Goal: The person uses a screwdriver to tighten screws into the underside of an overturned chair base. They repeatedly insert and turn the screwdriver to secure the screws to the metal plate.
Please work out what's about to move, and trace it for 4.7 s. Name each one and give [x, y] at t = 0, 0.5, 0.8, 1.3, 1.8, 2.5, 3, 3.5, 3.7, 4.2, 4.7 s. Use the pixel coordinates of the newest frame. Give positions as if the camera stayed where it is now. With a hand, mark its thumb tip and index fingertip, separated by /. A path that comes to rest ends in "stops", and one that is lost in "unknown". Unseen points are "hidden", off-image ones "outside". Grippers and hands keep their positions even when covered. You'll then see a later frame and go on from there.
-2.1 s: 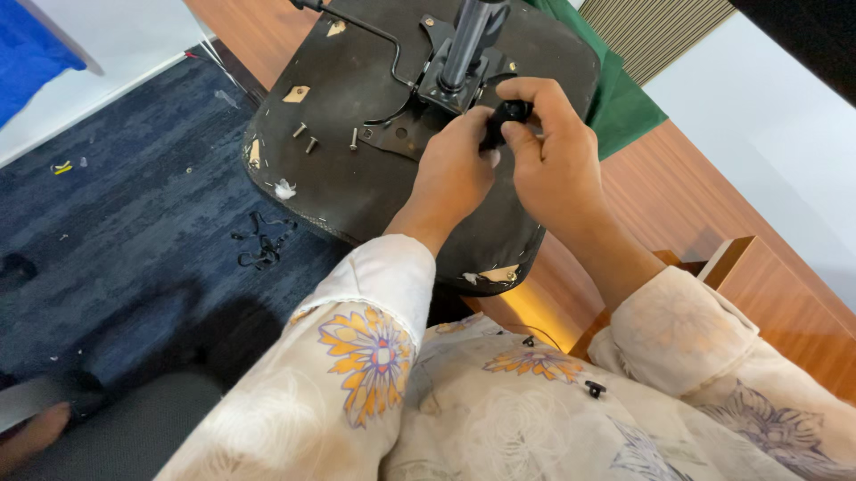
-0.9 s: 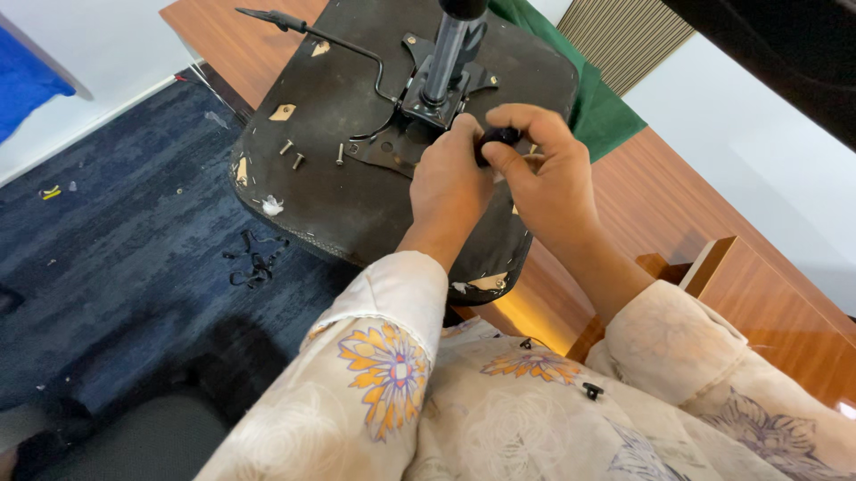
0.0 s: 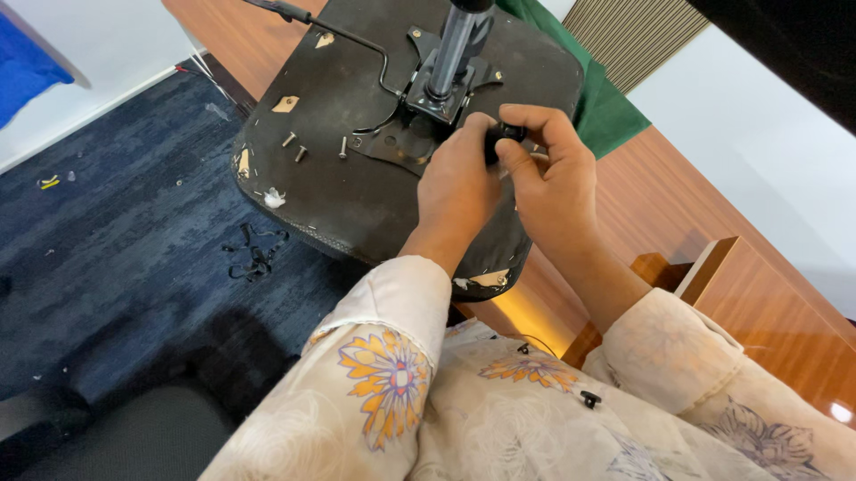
left hand: [500, 162]/[489, 136] [496, 168]/[487, 139] [495, 166]/[488, 129] [506, 163]/[493, 128] [499, 160]/[494, 130] [490, 173]/[475, 150] [506, 168]/[487, 141] [502, 171]/[489, 146] [498, 169]/[477, 146] [488, 163]/[477, 143] [498, 173]/[484, 147]
right hand: [504, 151]/[509, 121] [518, 148]/[517, 108] [504, 150]/[501, 122] [504, 148]/[501, 119] [505, 152]/[502, 123] [504, 154]/[499, 128] [512, 151]/[512, 124] [502, 146]/[502, 120] [494, 162]/[492, 132] [487, 160]/[488, 125] [522, 153]/[517, 118]

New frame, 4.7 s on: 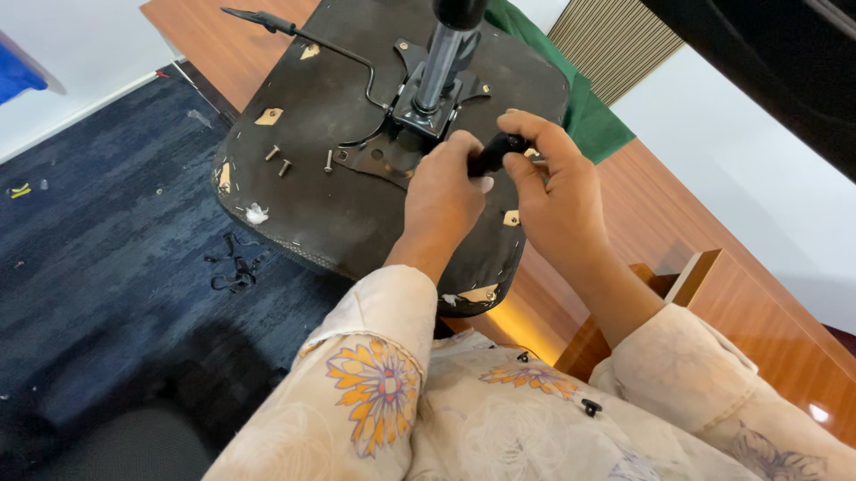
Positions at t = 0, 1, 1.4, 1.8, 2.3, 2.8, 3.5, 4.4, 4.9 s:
black-handled screwdriver: [491, 154] [485, 150] [480, 163] [488, 171] [497, 160] [495, 162] [498, 159] [486, 166] [491, 157]
right hand: [511, 162]/[506, 127] [494, 158]/[493, 130] [472, 174]/[482, 160] [506, 178]/[492, 174] [502, 169]/[504, 148] [496, 142]/[513, 145] [489, 156]/[507, 142] [489, 180]/[480, 146] [479, 171]/[484, 133]

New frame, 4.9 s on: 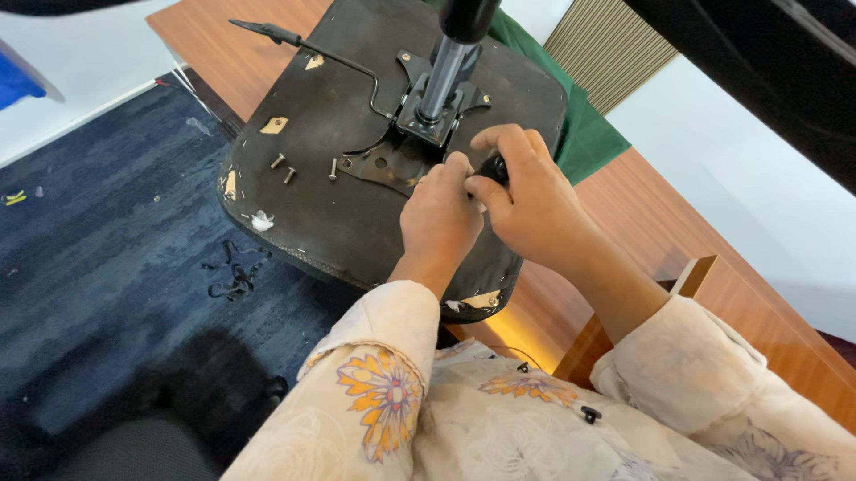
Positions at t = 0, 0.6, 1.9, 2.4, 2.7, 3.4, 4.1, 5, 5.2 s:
black-handled screwdriver: [490, 171] [489, 167] [505, 173] [499, 182] [502, 177] [499, 184] [491, 183] [496, 191] [505, 178]
left hand: [479, 191]/[466, 179] [483, 192]/[477, 165] [489, 198]/[491, 172] [499, 205]/[475, 182] [490, 203]/[489, 177] [494, 206]/[477, 182] [495, 203]/[466, 177] [504, 205]/[476, 187] [495, 201]/[498, 174]
right hand: [479, 184]/[484, 147] [498, 175]/[481, 135] [493, 178]/[507, 164] [487, 173]/[508, 167] [502, 179]/[503, 172] [501, 158]/[522, 157] [477, 172]/[499, 167] [497, 168]/[515, 173] [507, 186]/[512, 173]

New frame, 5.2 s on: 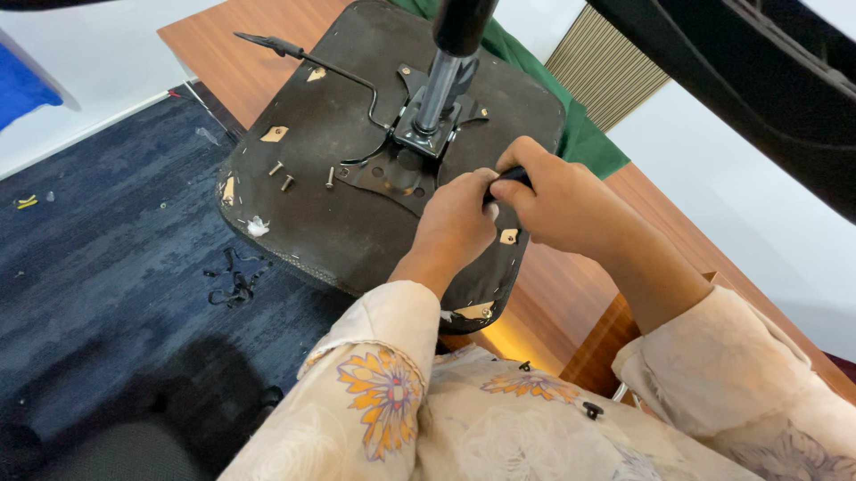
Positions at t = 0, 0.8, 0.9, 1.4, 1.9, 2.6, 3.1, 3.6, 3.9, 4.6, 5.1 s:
left hand: [493, 204]/[496, 179] [489, 204]/[486, 186] [489, 204]/[484, 187] [497, 206]/[476, 185] [484, 207]/[475, 188] [495, 212]/[472, 189] [484, 208]/[478, 191] [489, 202]/[481, 186] [490, 202]/[474, 184] [484, 199]/[468, 183] [481, 209]/[479, 196]
right hand: [504, 188]/[509, 176] [500, 195]/[496, 177] [505, 200]/[492, 189] [490, 173]/[504, 171] [481, 197]/[482, 171] [489, 201]/[484, 192] [502, 203]/[489, 189] [493, 195]/[494, 180] [489, 197]/[497, 169] [491, 180]/[511, 158] [484, 213]/[481, 203]

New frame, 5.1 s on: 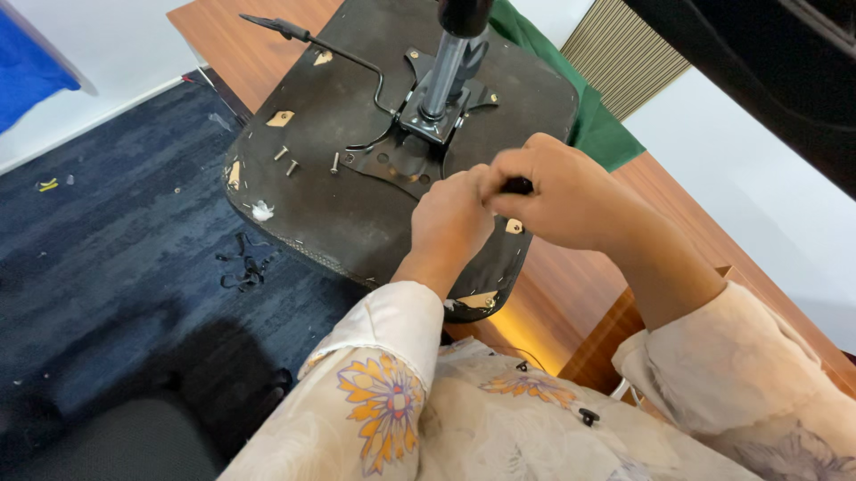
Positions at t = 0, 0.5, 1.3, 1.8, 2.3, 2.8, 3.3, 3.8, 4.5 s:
black-handled screwdriver: [510, 186] [514, 178] [508, 171] [497, 174] stops
left hand: [488, 200]/[487, 187] [499, 200]/[497, 172] [491, 194]/[484, 173] [489, 196]/[485, 170] [486, 187]/[479, 166] [491, 194]/[470, 176] [497, 188]/[470, 170] [497, 194]/[469, 173] [501, 192]/[477, 177]
right hand: [492, 205]/[489, 195] [509, 191]/[508, 172] [516, 180]/[513, 151] [494, 200]/[494, 159] [480, 181]/[501, 141] [493, 171]/[494, 133] [497, 170]/[495, 141] [508, 154]/[516, 142] [514, 156]/[524, 140]

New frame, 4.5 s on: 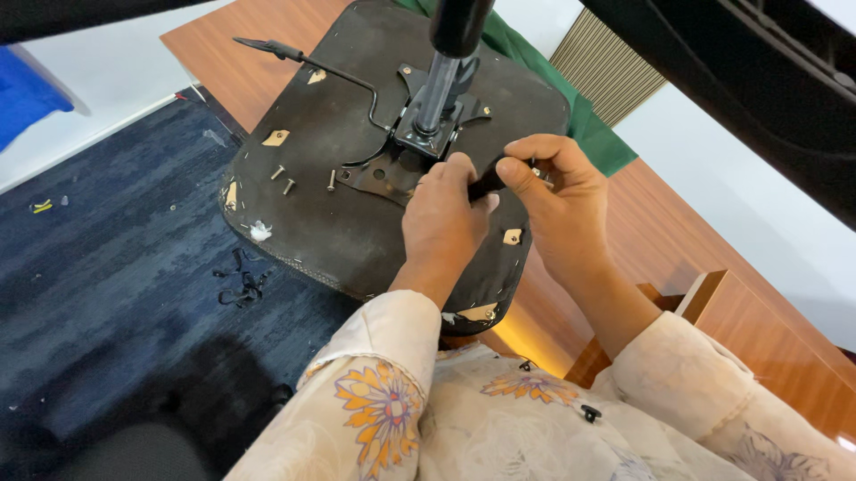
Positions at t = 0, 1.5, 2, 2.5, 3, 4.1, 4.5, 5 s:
black-handled screwdriver: [488, 179] [504, 186] [505, 181] [507, 189] [497, 200] stops
left hand: [493, 201]/[469, 186] [486, 207]/[484, 182] [492, 205]/[481, 181] [496, 215]/[478, 190] [491, 206]/[483, 190] [489, 206]/[492, 189] [484, 199]/[476, 196] [479, 200]/[473, 192]
right hand: [504, 166]/[513, 150] [491, 177]/[490, 168] [485, 194]/[504, 174] [510, 197]/[527, 186] [484, 206]/[471, 190] [490, 201]/[497, 184] [471, 204]/[485, 171] [484, 208]/[484, 194]

